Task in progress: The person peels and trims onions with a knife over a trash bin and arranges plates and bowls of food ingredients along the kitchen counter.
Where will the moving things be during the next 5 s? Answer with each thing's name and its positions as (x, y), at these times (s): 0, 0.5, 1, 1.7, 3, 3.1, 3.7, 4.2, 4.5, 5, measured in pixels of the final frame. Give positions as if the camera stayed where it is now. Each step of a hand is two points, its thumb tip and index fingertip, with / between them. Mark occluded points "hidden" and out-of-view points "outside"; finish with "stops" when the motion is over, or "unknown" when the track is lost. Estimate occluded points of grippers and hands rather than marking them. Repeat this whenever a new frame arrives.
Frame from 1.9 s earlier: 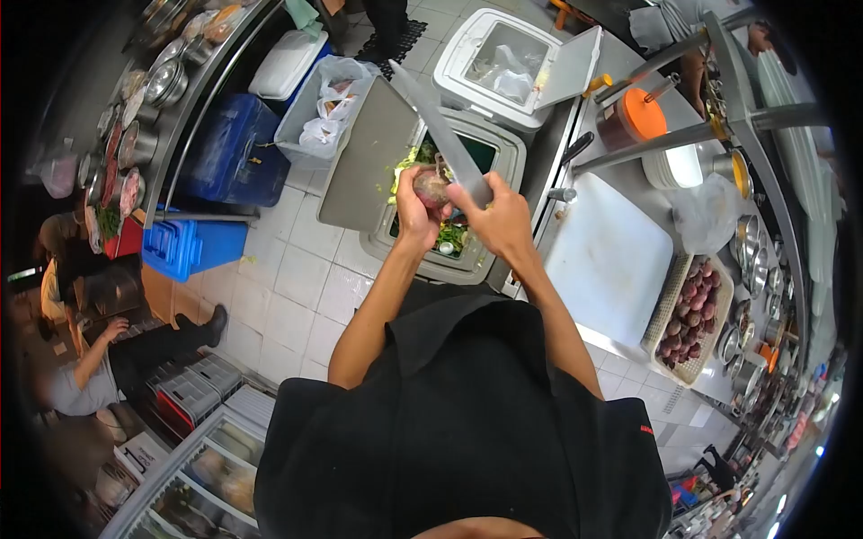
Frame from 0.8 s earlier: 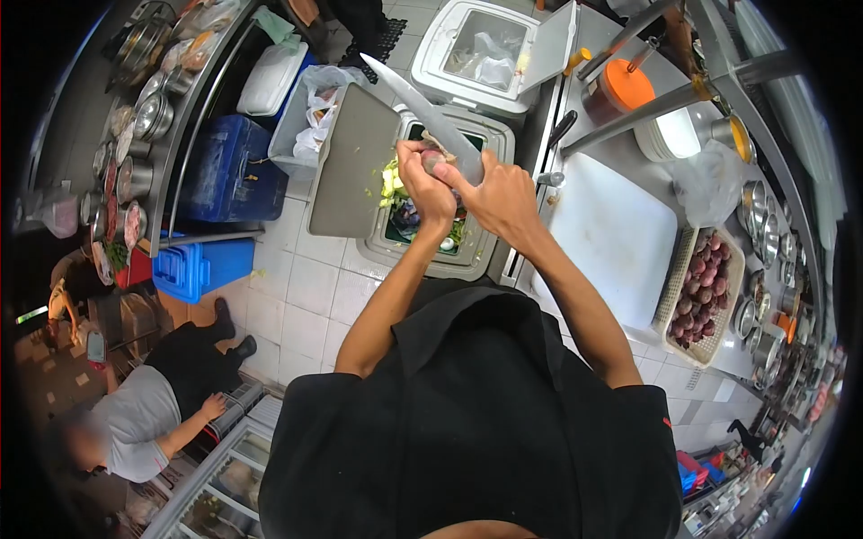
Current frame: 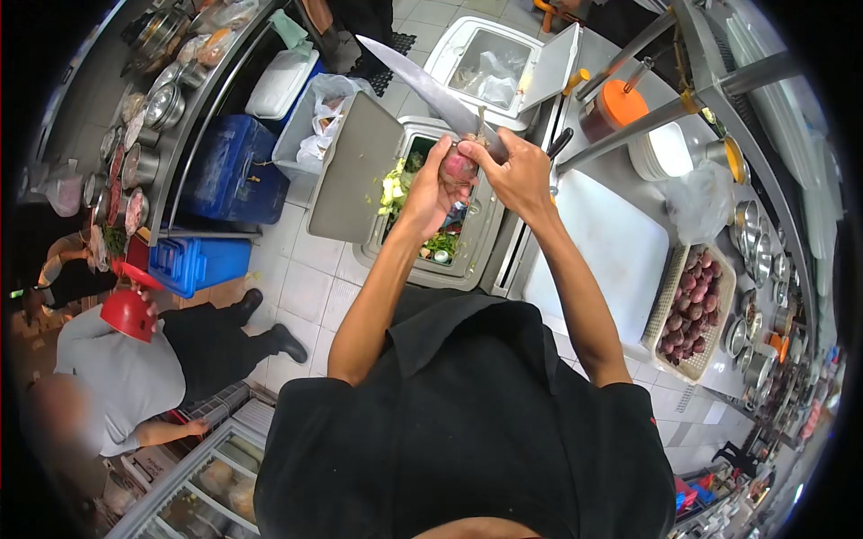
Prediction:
large knife with yellow handle: (454, 112) (438, 144) (429, 160) (478, 121) (462, 126) (465, 122) (451, 130) (435, 125) (453, 98) (424, 129)
red onion: (458, 168) (453, 176) (442, 200) (411, 152) (454, 159) (457, 155) (460, 167) (464, 163) (461, 141) (441, 132)
left hand: (443, 137)/(471, 151) (430, 149)/(456, 159) (424, 149)/(451, 158) (415, 143)/(417, 128) (429, 140)/(453, 140) (430, 137)/(455, 137) (452, 128)/(475, 156) (429, 118)/(461, 127) (437, 122)/(458, 123) (422, 117)/(441, 116)
right hand: (460, 145)/(502, 158) (454, 174)/(495, 169) (467, 198)/(488, 192) (464, 153)/(506, 151) (453, 177)/(509, 155) (456, 174)/(511, 152) (461, 176)/(506, 154) (461, 160)/(496, 149) (466, 135)/(505, 133) (451, 152)/(489, 140)

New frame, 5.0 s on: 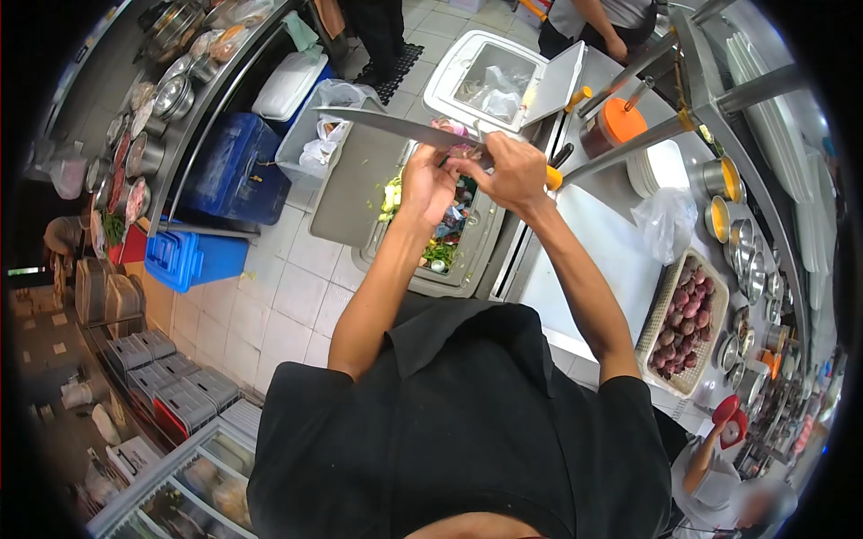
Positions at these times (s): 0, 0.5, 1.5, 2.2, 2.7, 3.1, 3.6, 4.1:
large knife with yellow handle: (431, 136) (458, 137) (472, 151) (455, 155) (455, 153) (458, 145) (463, 144) (482, 142)
red onion: (448, 140) (416, 149) (430, 192) (438, 195) (440, 190) (445, 184) (450, 182) (451, 179)
left hand: (431, 124)/(448, 124) (391, 139)/(410, 137) (420, 197)/(440, 174) (420, 199)/(445, 181) (427, 195)/(447, 178) (432, 189)/(447, 174) (441, 190)/(455, 172) (442, 185)/(457, 166)
right hand: (456, 160)/(493, 150) (462, 172)/(491, 181) (464, 185)/(475, 188) (467, 180)/(472, 184) (466, 176)/(474, 180) (469, 171)/(476, 177) (465, 182)/(479, 177) (485, 171)/(489, 170)

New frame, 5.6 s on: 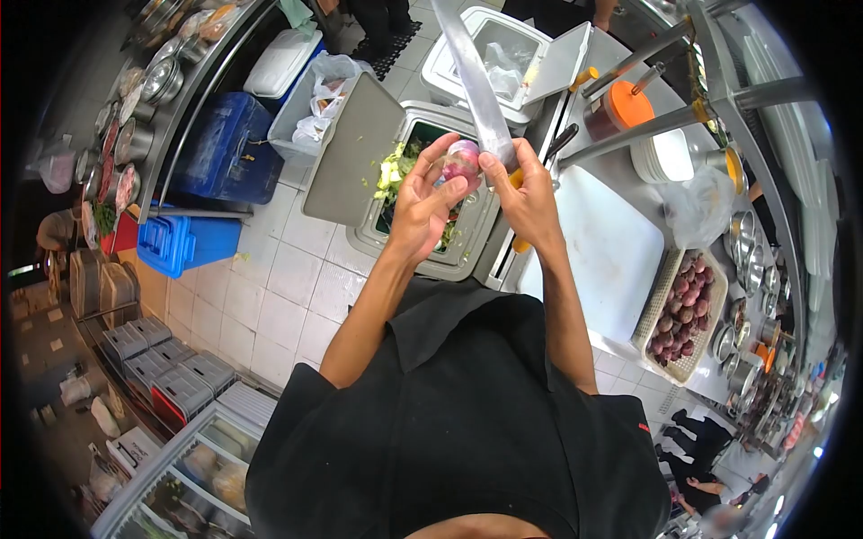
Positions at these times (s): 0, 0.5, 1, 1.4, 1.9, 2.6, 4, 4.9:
large knife with yellow handle: (488, 116) (497, 120) (494, 122) (504, 123) (497, 121) (486, 120) (481, 116) (457, 134)
red onion: (461, 163) (459, 165) (463, 168) (463, 169) (461, 162) (440, 174) (442, 173) (410, 181)
left hand: (464, 178)/(455, 135) (468, 180)/(453, 142) (473, 186)/(457, 143) (480, 191)/(460, 145) (461, 176)/(449, 144) (436, 184)/(433, 152) (447, 193)/(440, 140) (400, 199)/(408, 151)
right hand: (481, 155)/(493, 153) (484, 158)/(497, 151) (489, 162)/(499, 158) (489, 166)/(506, 154) (488, 156)/(498, 156) (479, 158)/(483, 157) (463, 165)/(472, 159) (460, 157)/(478, 154)

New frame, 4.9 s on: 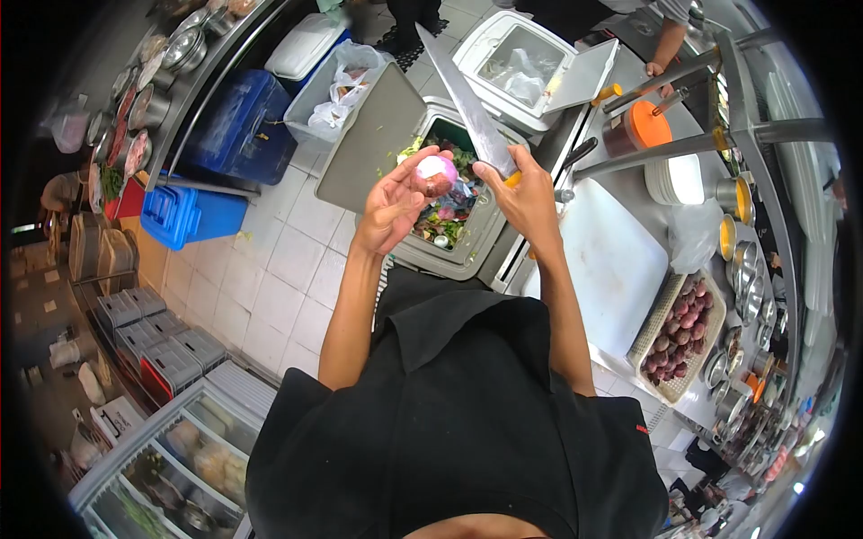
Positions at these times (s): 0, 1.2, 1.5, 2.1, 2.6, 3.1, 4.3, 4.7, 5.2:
large knife with yellow handle: (484, 133) (478, 134) (511, 137) (507, 130) (500, 129) (492, 133) (512, 143) (545, 134) (537, 124)
red onion: (434, 174) (456, 165) (462, 161) (471, 170) (461, 160) (455, 158) (494, 185) (502, 181) (492, 180)
left hand: (423, 190)/(434, 145) (467, 176)/(453, 136) (466, 170)/(452, 131) (468, 179)/(468, 140) (483, 181)/(464, 131) (476, 179)/(457, 125) (502, 216)/(502, 150) (509, 207)/(507, 158) (508, 189)/(502, 166)
right hand: (485, 157)/(502, 155) (480, 178)/(498, 176) (488, 180)/(503, 173) (493, 171)/(503, 165) (494, 171)/(497, 178) (480, 186)/(497, 169) (509, 194)/(529, 198) (523, 171)/(542, 185) (519, 156)/(541, 165)

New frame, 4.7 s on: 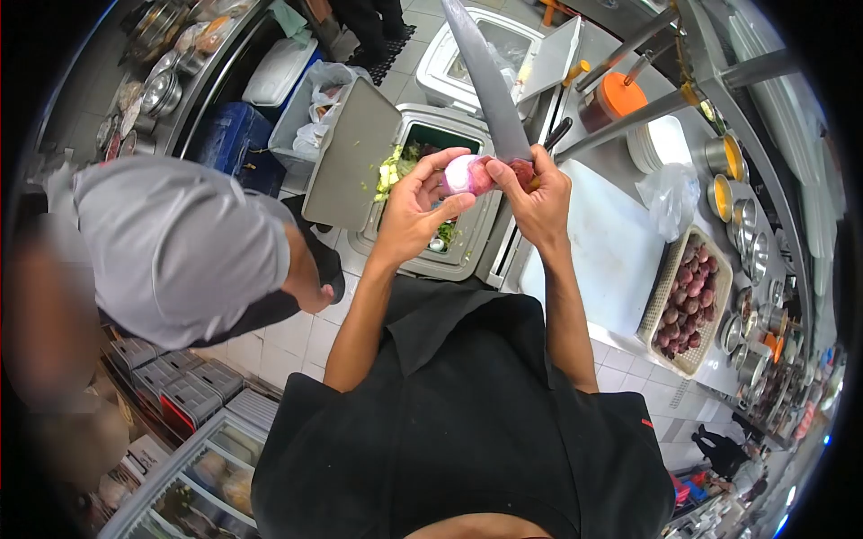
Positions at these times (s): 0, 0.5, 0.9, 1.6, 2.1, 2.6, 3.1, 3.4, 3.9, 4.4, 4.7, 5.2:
large knife with yellow handle: (504, 121) (494, 113) (480, 112) (492, 208) (548, 249) (517, 193) (569, 186) (473, 158) (463, 135) (451, 121) (440, 119) (441, 105)
red onion: (467, 175) (456, 176) (387, 184) (695, 233) (666, 208) (648, 195) hidden hidden hidden hidden hidden hidden
red onion: hidden hidden hidden hidden (682, 275) (683, 272) (510, 186) (446, 185) (447, 170) (444, 159) (453, 165) (440, 149)
left hand: (476, 199)/(469, 151) (473, 182)/(466, 161) (382, 177)/(395, 171) (688, 245)/(691, 216) (670, 212)/(672, 195) (688, 283)/(695, 269) (514, 147)/(533, 173) (428, 160)/(455, 172) (431, 151)/(452, 160) (423, 138)/(448, 147) (450, 130)/(459, 153) (415, 128)/(437, 130)
right hand: (487, 162)/(510, 173) (481, 148)/(506, 153) (472, 133)/(493, 136) (494, 233)/(506, 223) (544, 285)/(542, 260) (527, 258)/(521, 226) (562, 207)/(551, 226) (451, 202)/(489, 194) (445, 178)/(491, 176) (445, 165)/(490, 165) (451, 162)/(490, 159) (441, 147)/(480, 147)

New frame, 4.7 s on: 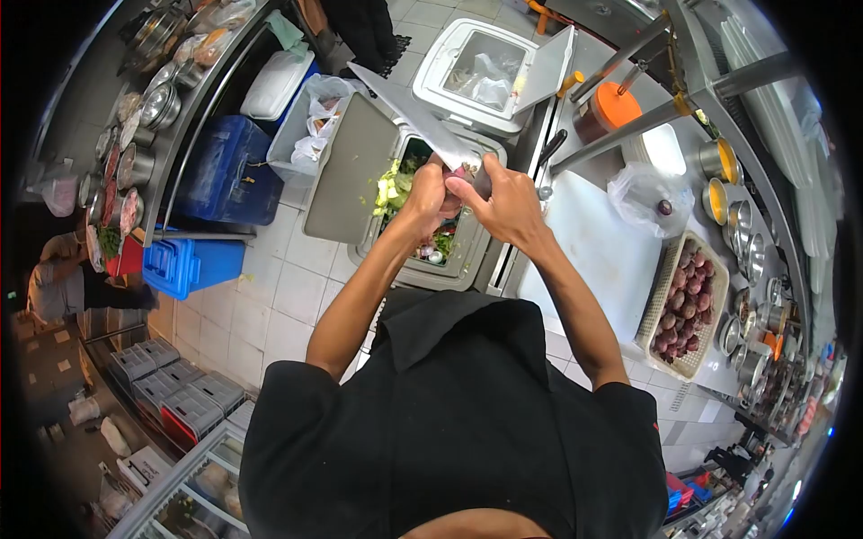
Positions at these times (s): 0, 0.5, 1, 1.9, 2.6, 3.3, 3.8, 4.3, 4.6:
large knife with yellow handle: (438, 137) (439, 124) (426, 132) (421, 137) (459, 117) (440, 165) (441, 163) (448, 160) (453, 150)
red onion: (452, 182) (439, 165) (431, 167) (434, 172) (454, 168) (390, 201) (422, 189) (433, 182) (431, 175)
left hand: (448, 148)/(457, 171) (414, 146)/(436, 148) (397, 153)/(431, 154) (413, 142)/(437, 148) (430, 150)/(456, 158) (373, 182)/(400, 183) (398, 180)/(422, 175) (418, 172)/(443, 175) (418, 168)/(436, 163)
right hand: (450, 180)/(488, 175) (439, 165)/(478, 164) (435, 163)/(480, 167) (428, 172)/(451, 171) (459, 148)/(498, 151) (433, 187)/(464, 190) (421, 199)/(474, 196) (436, 192)/(486, 199) (443, 193)/(492, 194)

